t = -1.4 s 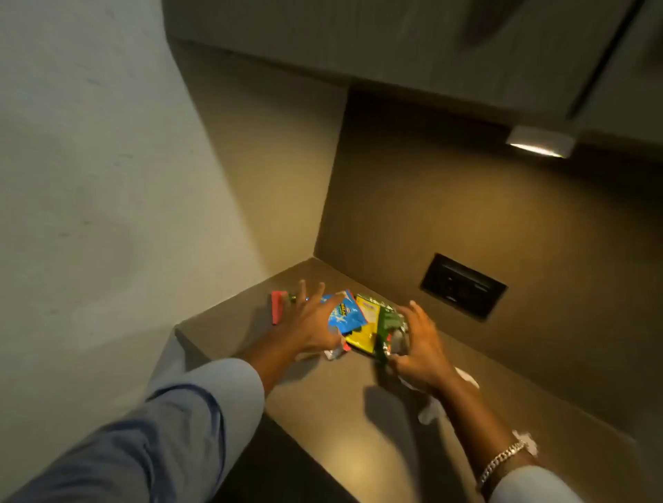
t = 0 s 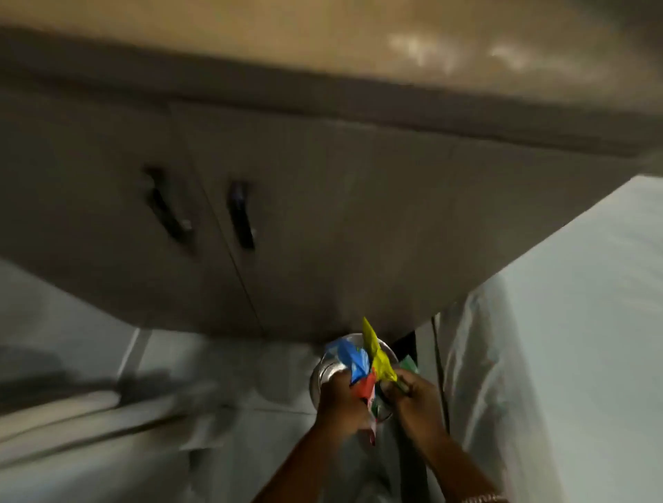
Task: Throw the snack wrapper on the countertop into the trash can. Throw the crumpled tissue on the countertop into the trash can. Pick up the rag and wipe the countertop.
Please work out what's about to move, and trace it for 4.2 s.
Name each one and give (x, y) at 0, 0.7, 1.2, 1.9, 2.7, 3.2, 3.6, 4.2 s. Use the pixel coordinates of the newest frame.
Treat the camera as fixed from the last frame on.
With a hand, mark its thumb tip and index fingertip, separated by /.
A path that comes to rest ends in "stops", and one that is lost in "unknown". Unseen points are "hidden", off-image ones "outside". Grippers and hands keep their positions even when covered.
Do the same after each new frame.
colorful snack wrappers: (365, 368) (371, 395) stops
large crumpled white tissue: outside outside outside outside (379, 385) (370, 385) (363, 386) (350, 386)
small crumpled white tissue: outside outside outside outside (395, 381) hidden hidden hidden
left hand: (372, 372)/(369, 382) (354, 340)/(376, 299) outside outside (383, 393)/(372, 380) (358, 361)/(377, 363) outside (49, 300)/(63, 255)
right hand: (383, 387)/(377, 381) (414, 348)/(407, 321) outside outside (400, 390)/(398, 382) (437, 380)/(433, 362) outside outside

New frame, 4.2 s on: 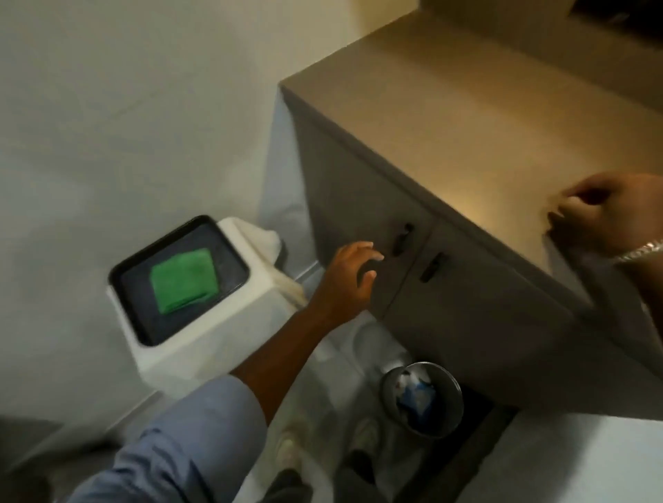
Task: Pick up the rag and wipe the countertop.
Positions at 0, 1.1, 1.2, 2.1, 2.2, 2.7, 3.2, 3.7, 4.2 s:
folded green rag: (184, 280) (211, 274) (261, 283) (456, 406) (465, 408) outside (612, 282) (474, 412) (431, 413)
metal mesh trash can: (423, 399) (423, 399) (423, 399) (425, 402) (429, 403) (485, 420) (534, 426) (489, 416) (417, 404)
left hand: (368, 274)/(376, 261) (204, 264)/(203, 244) (259, 270)/(257, 247) (398, 399)/(399, 367) (403, 396)/(404, 368) (438, 392)/(442, 356) (492, 390)/(488, 366) (456, 400)/(456, 379) (396, 411)/(395, 381)
right hand: (558, 199)/(557, 201) (374, 353)/(378, 338) (327, 352)/(346, 315) (456, 425)/(465, 397) (465, 431)/(474, 397) outside (649, 300)/(595, 268) (474, 441)/(476, 394) (429, 433)/(446, 409)

